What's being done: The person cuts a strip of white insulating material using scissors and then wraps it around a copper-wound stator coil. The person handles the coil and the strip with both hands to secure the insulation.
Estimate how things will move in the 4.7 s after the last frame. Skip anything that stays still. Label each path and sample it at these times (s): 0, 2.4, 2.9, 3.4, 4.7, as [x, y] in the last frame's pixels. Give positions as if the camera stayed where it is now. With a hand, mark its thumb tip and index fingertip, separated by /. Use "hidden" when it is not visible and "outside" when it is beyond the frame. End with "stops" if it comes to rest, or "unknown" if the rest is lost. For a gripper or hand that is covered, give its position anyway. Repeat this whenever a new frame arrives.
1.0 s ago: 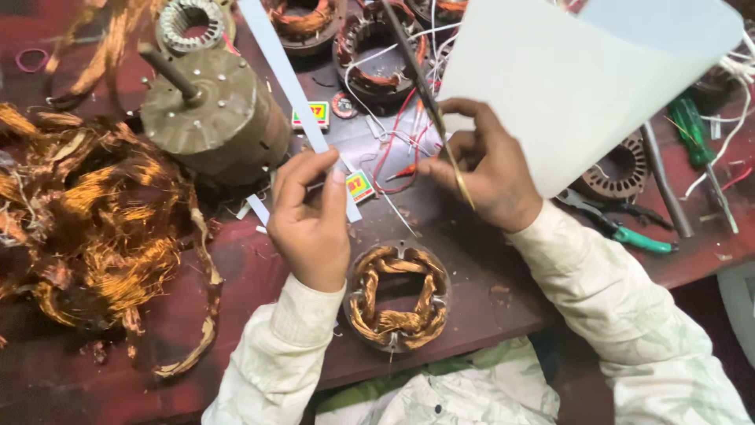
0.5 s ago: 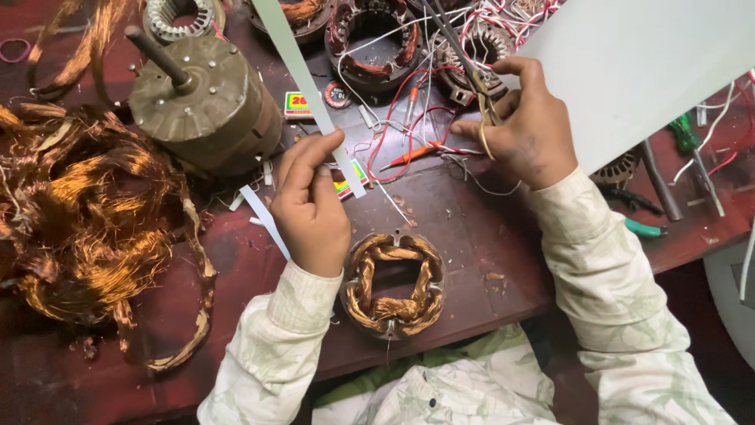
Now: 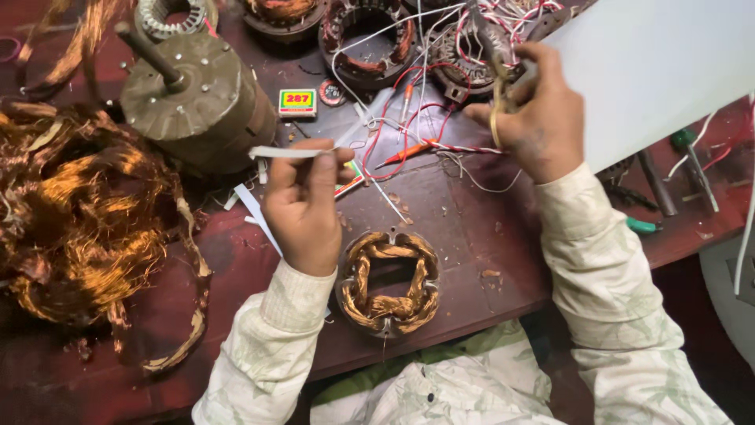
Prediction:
brass-handled scissors: [498, 73] [451, 104] stops
large white insulation sheet: [655, 77] [541, 132] [533, 123] [518, 108] [518, 108]
narrow white insulation strip: [289, 152] [267, 149] [288, 146] [273, 160] [395, 141]
left hand: [328, 159]/[326, 146] [257, 151]/[262, 144] [275, 151]/[274, 142] [308, 158]/[302, 144] [393, 269]/[403, 217]
right hand: [468, 113]/[521, 52] [513, 41]/[537, 50] unknown

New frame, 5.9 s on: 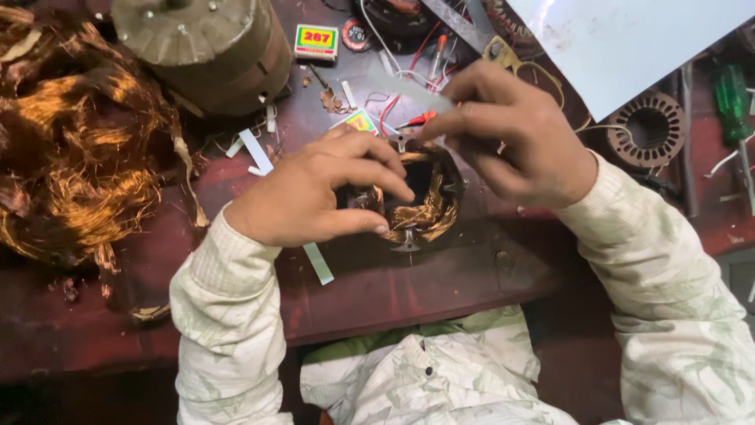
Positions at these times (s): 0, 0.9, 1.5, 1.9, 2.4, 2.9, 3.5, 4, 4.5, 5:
narrow white insulation strip: [431, 100] [455, 98] [510, 180] [480, 193] [593, 136] [410, 189] [389, 216] [387, 225] [431, 239] [436, 225]
left hand: [382, 229]/[401, 201] [385, 172]/[381, 153] [372, 139]/[362, 126] [349, 106]/[335, 105] [346, 96]/[330, 99] [324, 136]/[320, 116] [355, 208]/[368, 195] [356, 211]/[372, 209] stops
right hand: [462, 141]/[431, 135] [456, 171]/[459, 148] [477, 222]/[476, 192] [463, 233]/[467, 215] [544, 175]/[554, 169] [452, 217]/[432, 171] [417, 241]/[402, 218] [420, 249]/[393, 223] [460, 249]/[459, 226] [490, 217]/[449, 200]

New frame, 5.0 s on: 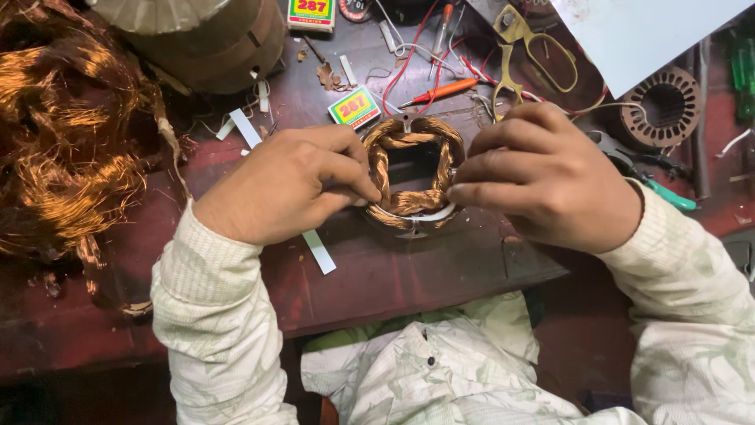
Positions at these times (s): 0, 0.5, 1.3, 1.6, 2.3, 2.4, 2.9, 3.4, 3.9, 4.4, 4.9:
narrow white insulation strip: [439, 216] [442, 211] [456, 198] [456, 192] [453, 187] [452, 185] [457, 184] [454, 183] [444, 196] [462, 168] [428, 215]
left hand: [351, 200]/[371, 197] [363, 204]/[373, 192] [431, 272]/[432, 217] [428, 270]/[431, 217] [427, 270]/[431, 218] [428, 269]/[432, 217] [425, 263]/[433, 218] [424, 259]/[431, 217] [423, 257]/[431, 217] [427, 271]/[424, 209] [379, 223]/[363, 190]
right hand: [497, 208]/[455, 189] [479, 203]/[448, 191] [500, 170]/[490, 151] [481, 153]/[497, 141] [456, 156]/[467, 143] [455, 156]/[466, 145] [452, 138]/[463, 130] [449, 137]/[458, 127] [447, 200]/[445, 186] [449, 226]/[442, 204] [449, 227]/[440, 206]

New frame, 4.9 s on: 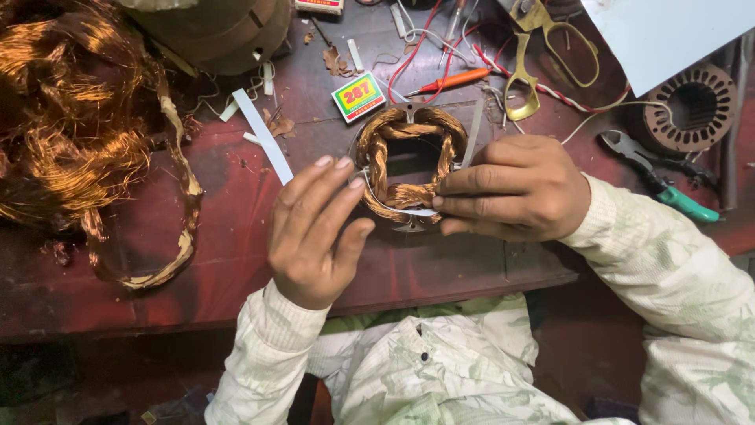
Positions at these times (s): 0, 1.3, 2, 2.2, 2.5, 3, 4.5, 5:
narrow white insulation strip: [425, 213] [420, 213] [422, 219] [421, 221] [419, 221] [421, 219] [198, 94] [427, 117]
copper-wound stator coil: [410, 165] [408, 165] [412, 170] [415, 172] [412, 172] [413, 170] [389, 160] [390, 165]
left hand: [374, 220]/[358, 184] [372, 240]/[402, 167] [394, 240]/[395, 198] [406, 251]/[410, 186] [404, 241]/[410, 176] [420, 251]/[424, 173] [329, 153]/[330, 127] [369, 153]/[351, 105]
right hand: [448, 226]/[438, 203] [442, 232]/[435, 205] [447, 238]/[438, 213] [447, 241]/[440, 217] [445, 238]/[440, 216] [445, 236]/[441, 214] [453, 206]/[445, 168] [458, 192]/[451, 176]

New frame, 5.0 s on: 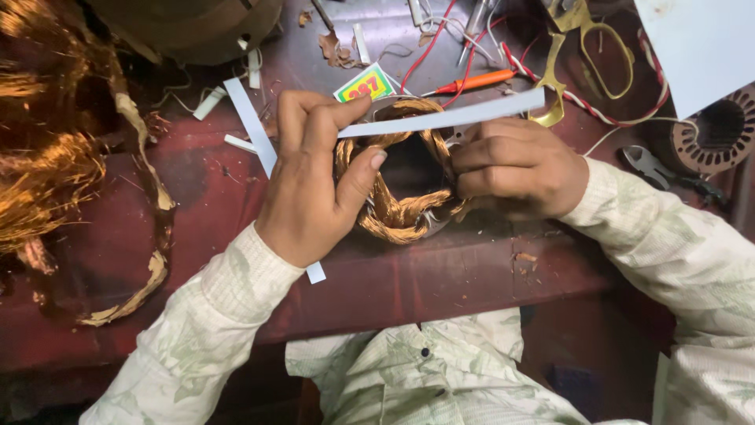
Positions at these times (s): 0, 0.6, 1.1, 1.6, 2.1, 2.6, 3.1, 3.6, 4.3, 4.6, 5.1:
narrow white insulation strip: [442, 118] [325, 51] [526, 181] [508, 208] [528, 150] [500, 133] [559, 117] [444, 196] [474, 126] [468, 116] [449, 131]
copper-wound stator coil: [399, 169] [399, 163] [399, 152] [407, 159] [414, 164] [413, 171] [419, 168] [419, 168] [408, 169] [408, 168] [413, 171]
left hand: [376, 156]/[358, 101] [389, 171]/[347, 108] [431, 203]/[460, 98] [448, 194]/[466, 105] [442, 188]/[455, 100] [440, 164]/[433, 76] [447, 165]/[470, 130] [391, 174]/[406, 156] [360, 246]/[374, 206] [358, 239]/[364, 206] [369, 237]/[345, 210]
right hand: [466, 199]/[462, 182] [455, 211]/[466, 151] [453, 216]/[459, 149] [455, 214]/[463, 160] [457, 224]/[464, 160] [456, 222]/[457, 165] [486, 210]/[517, 231] [465, 205]/[479, 181] [545, 182]/[555, 186] [531, 179]/[539, 182] [514, 187]/[516, 188]

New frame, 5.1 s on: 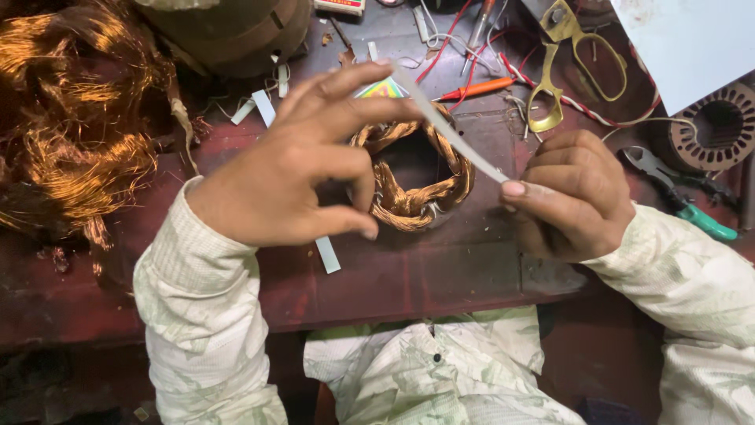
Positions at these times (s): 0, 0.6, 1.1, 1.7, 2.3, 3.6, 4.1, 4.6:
narrow white insulation strip: [448, 132] [395, 201] [372, 196] [378, 201] [378, 202] [411, 213] [409, 216] [404, 216]
left hand: [372, 229]/[350, 203] [361, 160]/[372, 143] [373, 160]/[371, 125] [376, 166]/[374, 133] [373, 172]/[385, 127] [378, 173]/[390, 128] [378, 177]/[388, 131] [374, 176]/[381, 135]
right hand: [512, 185]/[510, 183] [455, 232]/[429, 223] [437, 228]/[405, 212] [437, 226]/[400, 211] [437, 228]/[397, 212] [494, 180]/[462, 167] [497, 189]/[466, 167] [485, 191]/[455, 175]

